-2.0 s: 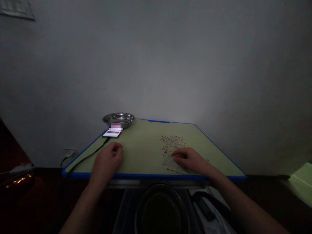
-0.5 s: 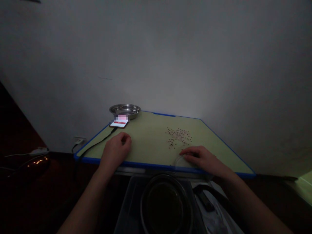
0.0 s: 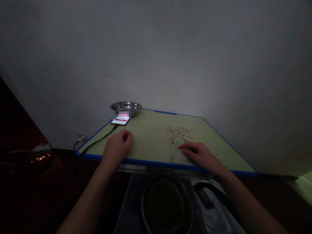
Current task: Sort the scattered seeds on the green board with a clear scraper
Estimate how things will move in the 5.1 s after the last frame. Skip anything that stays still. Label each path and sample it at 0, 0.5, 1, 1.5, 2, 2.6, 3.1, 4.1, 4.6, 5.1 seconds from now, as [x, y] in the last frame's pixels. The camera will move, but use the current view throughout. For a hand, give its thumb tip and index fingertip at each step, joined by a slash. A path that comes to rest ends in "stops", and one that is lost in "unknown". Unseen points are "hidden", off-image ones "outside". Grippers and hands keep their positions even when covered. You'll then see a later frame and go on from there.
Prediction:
clear plastic protractor scraper: [181, 157] [182, 157] [181, 157] [189, 139] [178, 134] [197, 131] [191, 135] [198, 143] [196, 148] [195, 153]
right hand: [182, 151]/[178, 150] [185, 150]/[180, 150] [183, 151]/[178, 151] [192, 140]/[190, 141] [183, 133]/[182, 135] [198, 129]/[199, 128] [193, 135]/[191, 133] [205, 140]/[199, 139] [201, 145]/[196, 144] [201, 149]/[196, 149]

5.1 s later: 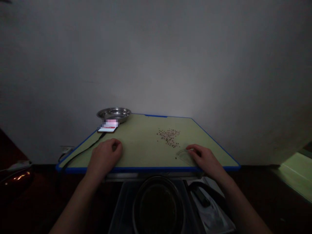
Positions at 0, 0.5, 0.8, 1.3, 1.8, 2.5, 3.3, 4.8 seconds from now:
clear plastic protractor scraper: [184, 155] [174, 162] [188, 152] [184, 142] [171, 143] [176, 151] [170, 159] [167, 144]
right hand: [190, 151]/[185, 150] [178, 157]/[174, 157] [191, 145]/[186, 144] [187, 139]/[184, 139] [174, 141]/[171, 139] [180, 146]/[176, 145] [172, 151]/[169, 152] [172, 142]/[169, 141]

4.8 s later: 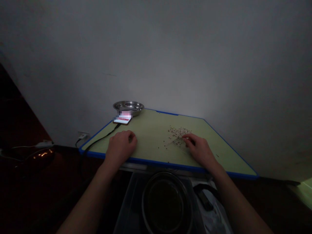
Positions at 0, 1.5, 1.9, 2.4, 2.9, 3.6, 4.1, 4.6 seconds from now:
clear plastic protractor scraper: [178, 141] [170, 147] [168, 144] [167, 143] [167, 144] [168, 143] [167, 135] [151, 141]
right hand: [184, 140]/[181, 139] [175, 141]/[172, 141] [174, 139]/[171, 139] [173, 137]/[170, 137] [172, 138]/[169, 138] [172, 137]/[168, 138] [170, 132]/[168, 132] [154, 133]/[153, 135]

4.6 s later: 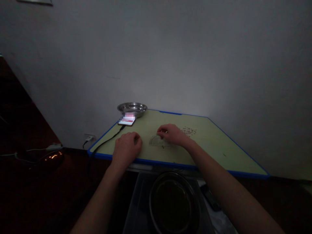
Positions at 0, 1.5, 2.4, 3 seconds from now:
clear plastic protractor scraper: [156, 141] [206, 142] [205, 141] [201, 134]
left hand: [139, 138]/[139, 140] [141, 139]/[139, 139] [140, 139]/[139, 138] [145, 143]/[143, 136]
right hand: [159, 133]/[158, 135] [211, 139]/[211, 143] [210, 141]/[209, 140] [206, 134]/[205, 134]

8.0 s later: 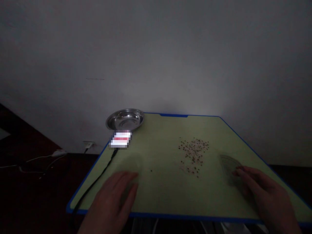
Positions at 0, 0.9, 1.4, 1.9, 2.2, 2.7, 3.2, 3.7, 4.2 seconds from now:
clear plastic protractor scraper: [232, 171] [170, 192] [192, 211] [201, 200] [229, 154] [200, 138] [198, 141] [182, 168] [204, 167]
pile of small reddish seeds: [194, 153] [194, 153] [194, 153] [194, 153] [194, 153] [194, 153] [192, 155] [187, 149] [189, 150]
left hand: [135, 190]/[136, 177] [135, 173]/[141, 163] [145, 175]/[144, 161] [146, 176]/[143, 159] [147, 176]/[142, 157] [143, 177]/[142, 157] stops
right hand: [241, 171]/[239, 173] [181, 194]/[172, 200] [206, 226]/[195, 223] [221, 209]/[207, 207] [234, 148]/[228, 144] [204, 136]/[201, 135] [202, 137]/[201, 139] [189, 165]/[189, 167] [206, 161]/[209, 164]

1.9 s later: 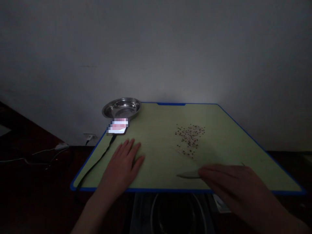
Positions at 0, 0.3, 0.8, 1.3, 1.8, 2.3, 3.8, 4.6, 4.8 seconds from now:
clear plastic protractor scraper: [192, 174] [222, 136] [195, 124] [192, 126] [176, 150] [197, 148] [158, 115] [187, 133] [166, 140]
pile of small reddish seeds: [190, 137] [190, 137] [190, 137] [186, 139] [182, 134] [184, 134] [185, 139] [188, 142] [189, 142]
right hand: [209, 179]/[197, 179] [226, 130]/[222, 127] [199, 122]/[196, 121] [197, 122]/[196, 124] [183, 147]/[183, 149] [199, 143]/[202, 145] [160, 117]/[158, 115] [187, 131]/[181, 135] [170, 136]/[163, 140]

